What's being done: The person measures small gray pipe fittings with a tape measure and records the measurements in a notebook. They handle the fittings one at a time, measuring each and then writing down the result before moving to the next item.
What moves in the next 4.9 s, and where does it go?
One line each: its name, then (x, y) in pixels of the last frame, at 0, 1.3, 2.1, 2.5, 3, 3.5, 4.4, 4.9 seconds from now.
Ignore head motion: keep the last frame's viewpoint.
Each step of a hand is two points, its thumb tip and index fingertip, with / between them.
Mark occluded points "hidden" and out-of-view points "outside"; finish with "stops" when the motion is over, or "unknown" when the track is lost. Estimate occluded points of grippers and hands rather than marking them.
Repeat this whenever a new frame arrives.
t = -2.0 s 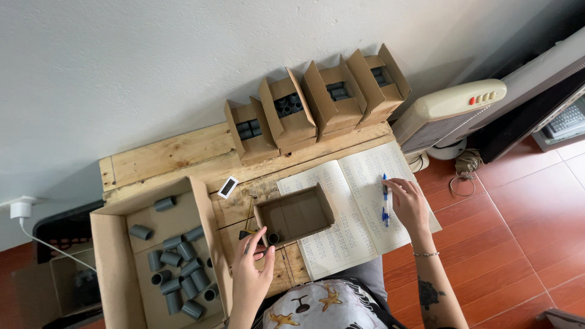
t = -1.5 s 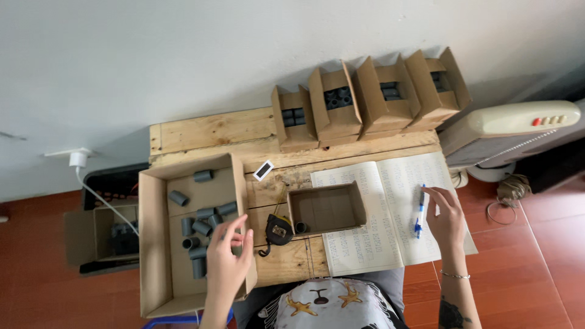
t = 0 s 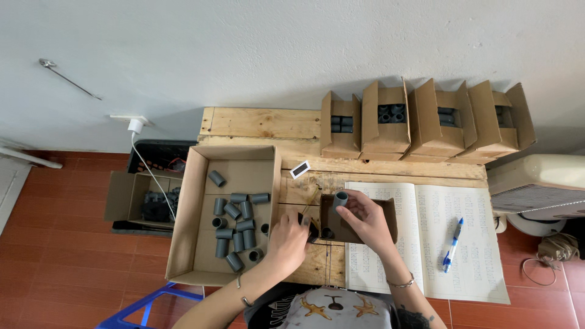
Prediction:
yellow and black tape measure: (308, 228) (317, 228) (318, 231) (318, 231) (322, 232) stops
gray pipe fitting: (340, 200) (356, 193) stops
left hand: (306, 245)/(304, 218) (314, 245)/(330, 207) (316, 248)/(331, 210) (315, 248)/(331, 210) (318, 252)/(333, 210) (321, 253)/(334, 211) stops
right hand: (338, 209)/(339, 194) (352, 200)/(358, 187) (353, 198)/(359, 185) (353, 199)/(359, 186) (355, 199)/(358, 182) (355, 200)/(357, 183) (355, 200)/(356, 183) (366, 194)/(357, 182)

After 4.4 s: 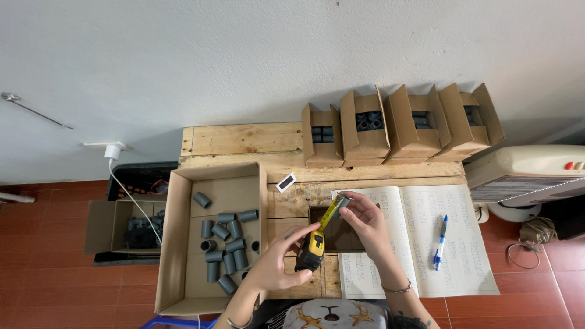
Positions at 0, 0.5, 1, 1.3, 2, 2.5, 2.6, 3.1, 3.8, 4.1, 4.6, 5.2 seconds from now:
yellow and black tape measure: (312, 250) (311, 252) (311, 252) (312, 252) (316, 254) (318, 254) (319, 254) (319, 254) (297, 232) (293, 235) stops
gray pipe fitting: (342, 202) (345, 200) (345, 201) (345, 201) (345, 200) (341, 203) (342, 203) (342, 203) (342, 206) (337, 213) (325, 228) (317, 233)
left hand: (311, 272)/(321, 225) (309, 274)/(320, 226) (309, 274)/(320, 225) (309, 275)/(320, 226) (313, 275)/(322, 225) (319, 278)/(321, 224) (319, 278)/(321, 224) (319, 278)/(321, 223) (307, 249)/(298, 211) (298, 253)/(289, 229) (298, 254)/(288, 237) (324, 254)/(312, 212)
right hand: (341, 210)/(341, 193) (351, 204)/(342, 192) (351, 204)/(340, 192) (350, 204)/(340, 193) (345, 208)/(350, 196) (339, 213)/(347, 201) (339, 212)/(348, 202) (339, 213)/(348, 201) (351, 212)/(349, 198) (345, 221)/(340, 205) (329, 230)/(325, 219) (325, 226)/(322, 225)

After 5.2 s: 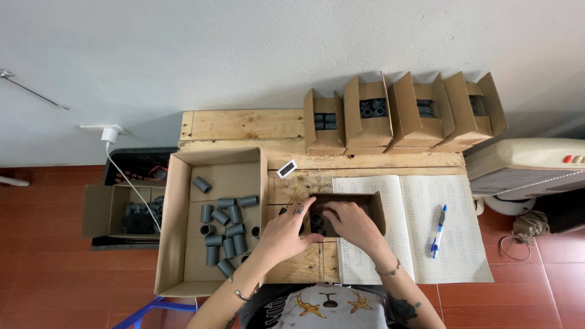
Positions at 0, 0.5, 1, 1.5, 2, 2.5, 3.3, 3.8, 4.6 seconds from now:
blue and white pen: (439, 231) (445, 220) (513, 253) (503, 253) (510, 254) (461, 230) stops
yellow and black tape measure: (285, 215) (285, 215) (285, 215) (285, 215) (285, 215) (285, 215) (285, 215) (285, 215) (294, 225)
gray pipe fitting: (201, 184) (201, 184) (201, 184) (201, 184) (201, 184) (201, 184) (201, 184) (205, 180) (336, 194)
left hand: (326, 238)/(314, 197) (327, 237)/(317, 196) (325, 236)/(317, 197) (327, 236)/(318, 198) (327, 236)/(318, 198) (325, 235)/(317, 198) (245, 197)/(243, 187) (211, 187)/(205, 170) (302, 244)/(292, 212)
right hand: (326, 212)/(323, 211) (438, 220)/(449, 205) (491, 240)/(487, 232) (474, 245)/(469, 251) (478, 243)/(474, 246) (464, 232)/(452, 217) (426, 211)/(416, 204) (381, 197)/(371, 193) (331, 203)/(333, 185)

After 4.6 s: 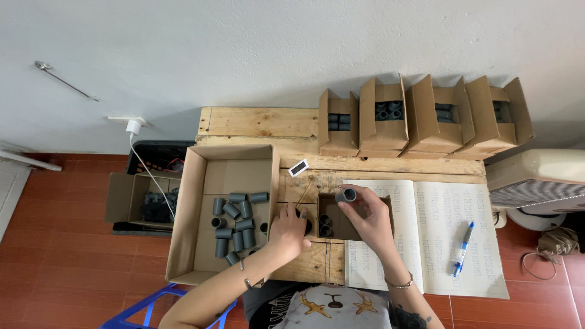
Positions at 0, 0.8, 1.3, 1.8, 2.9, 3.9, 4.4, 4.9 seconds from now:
yellow and black tape measure: (303, 224) (322, 224) (320, 227) (321, 227) (327, 229) (327, 229) (326, 231) (327, 234)
gray pipe fitting: (346, 196) (362, 190) (360, 190) (360, 191) (360, 188) (360, 189) stops
left hand: (310, 243)/(302, 211) (325, 243)/(338, 199) (321, 242)/(337, 203) (322, 242)/(338, 204) (327, 246)/(339, 201) (327, 248)/(340, 201) stops
right hand: (340, 204)/(343, 187) (355, 196)/(365, 184) (357, 196)/(363, 183) (357, 198)/(363, 183) (359, 195)/(357, 184) (360, 196)/(358, 184) (368, 194)/(362, 179) (373, 193)/(362, 180)

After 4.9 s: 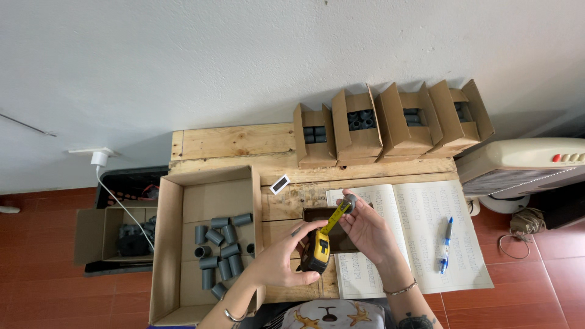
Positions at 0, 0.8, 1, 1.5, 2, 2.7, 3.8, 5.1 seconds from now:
yellow and black tape measure: (316, 252) (317, 252) (317, 252) (321, 252) (321, 251) (321, 252) (293, 239) (289, 237)
gray pipe fitting: (347, 203) (348, 203) (349, 202) (347, 201) (347, 202) (348, 202) (324, 222) (311, 224)
left hand: (317, 274)/(327, 223) (318, 275)/(327, 223) (318, 274)/(328, 222) (323, 275)/(327, 220) (322, 274)/(326, 219) (321, 274)/(326, 218) (295, 243)/(295, 222) (314, 235)/(307, 203)
right hand: (357, 204)/(345, 192) (357, 203)/(344, 192) (356, 203)/(347, 191) (345, 212)/(354, 199) (345, 212)/(354, 200) (347, 211)/(355, 198) (328, 228)/(323, 216) (457, 236)/(453, 223)

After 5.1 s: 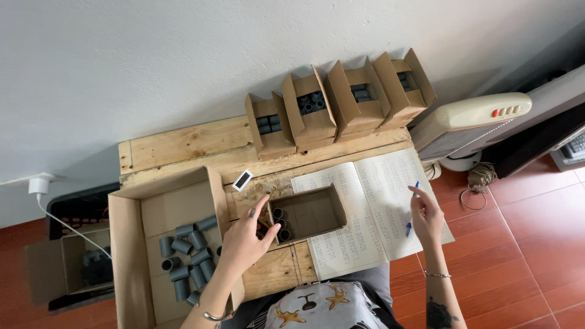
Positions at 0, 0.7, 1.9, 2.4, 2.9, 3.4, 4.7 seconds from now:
blue and white pen: (412, 209) (453, 222) (419, 209) (410, 209) stops
yellow and black tape measure: (261, 229) (261, 229) (261, 229) (261, 229) (261, 229) (261, 229) (273, 234)
gray pipe fitting: (185, 230) (185, 230) (185, 230) (184, 230) (183, 230) (245, 215) (306, 184)
left hand: (278, 225)/(267, 195) (280, 225)/(269, 195) (280, 225)/(267, 195) (213, 219)/(212, 215) (178, 237)/(183, 226) (244, 227)/(244, 209) (279, 257)/(278, 207)
right hand: (415, 200)/(410, 189) (430, 218)/(428, 219) (428, 202)/(419, 192) (404, 195)/(396, 187) (354, 189)/(343, 188) (289, 222)/(283, 206) (301, 194)/(306, 177)

